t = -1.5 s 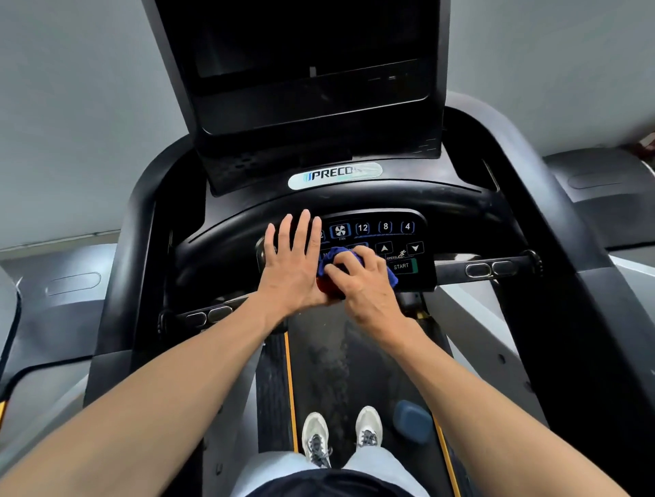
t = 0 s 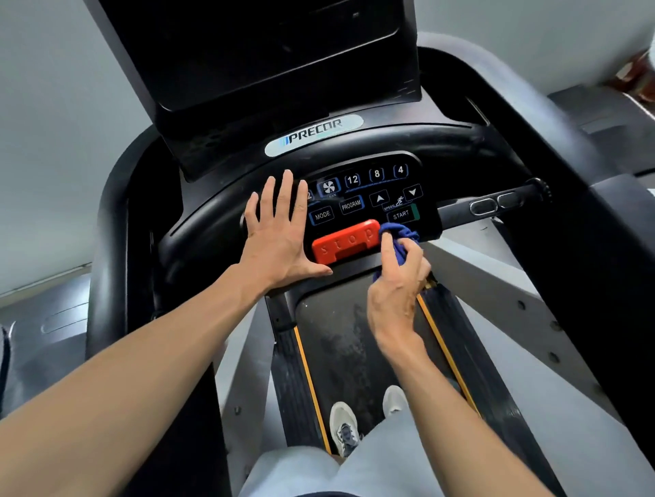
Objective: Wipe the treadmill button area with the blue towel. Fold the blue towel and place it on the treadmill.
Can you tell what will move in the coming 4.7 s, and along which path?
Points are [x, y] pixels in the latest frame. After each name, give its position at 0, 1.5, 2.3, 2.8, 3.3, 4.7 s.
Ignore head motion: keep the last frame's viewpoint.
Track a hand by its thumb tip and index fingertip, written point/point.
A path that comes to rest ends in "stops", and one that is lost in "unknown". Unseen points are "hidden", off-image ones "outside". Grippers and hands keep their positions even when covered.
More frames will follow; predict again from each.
blue towel: [397, 243] [374, 264] [327, 292] [317, 268] [315, 281] [281, 183]
left hand: [333, 272]/[299, 183] [327, 271]/[298, 184] [277, 298]/[262, 212] [285, 298]/[264, 215] [279, 277]/[282, 255] [236, 175]/[243, 159]
right hand: [391, 282]/[388, 239] [366, 306]/[357, 260] [322, 338]/[312, 287] [315, 305]/[304, 261] [332, 323]/[310, 296] [273, 115]/[288, 139]

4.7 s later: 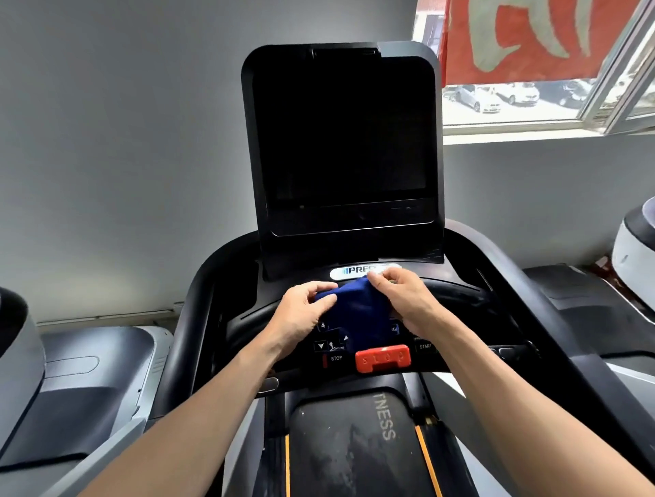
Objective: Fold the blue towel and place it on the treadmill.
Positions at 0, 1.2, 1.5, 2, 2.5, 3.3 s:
blue towel: [360, 310] [398, 335] [440, 372] [524, 472] outside outside
left hand: [334, 299]/[339, 290] [386, 329]/[366, 303] [411, 367]/[399, 367] [524, 428]/[517, 471] outside outside
right hand: [366, 271]/[371, 285] [407, 302]/[414, 293] [463, 375]/[472, 379] [520, 422]/[525, 449] outside outside

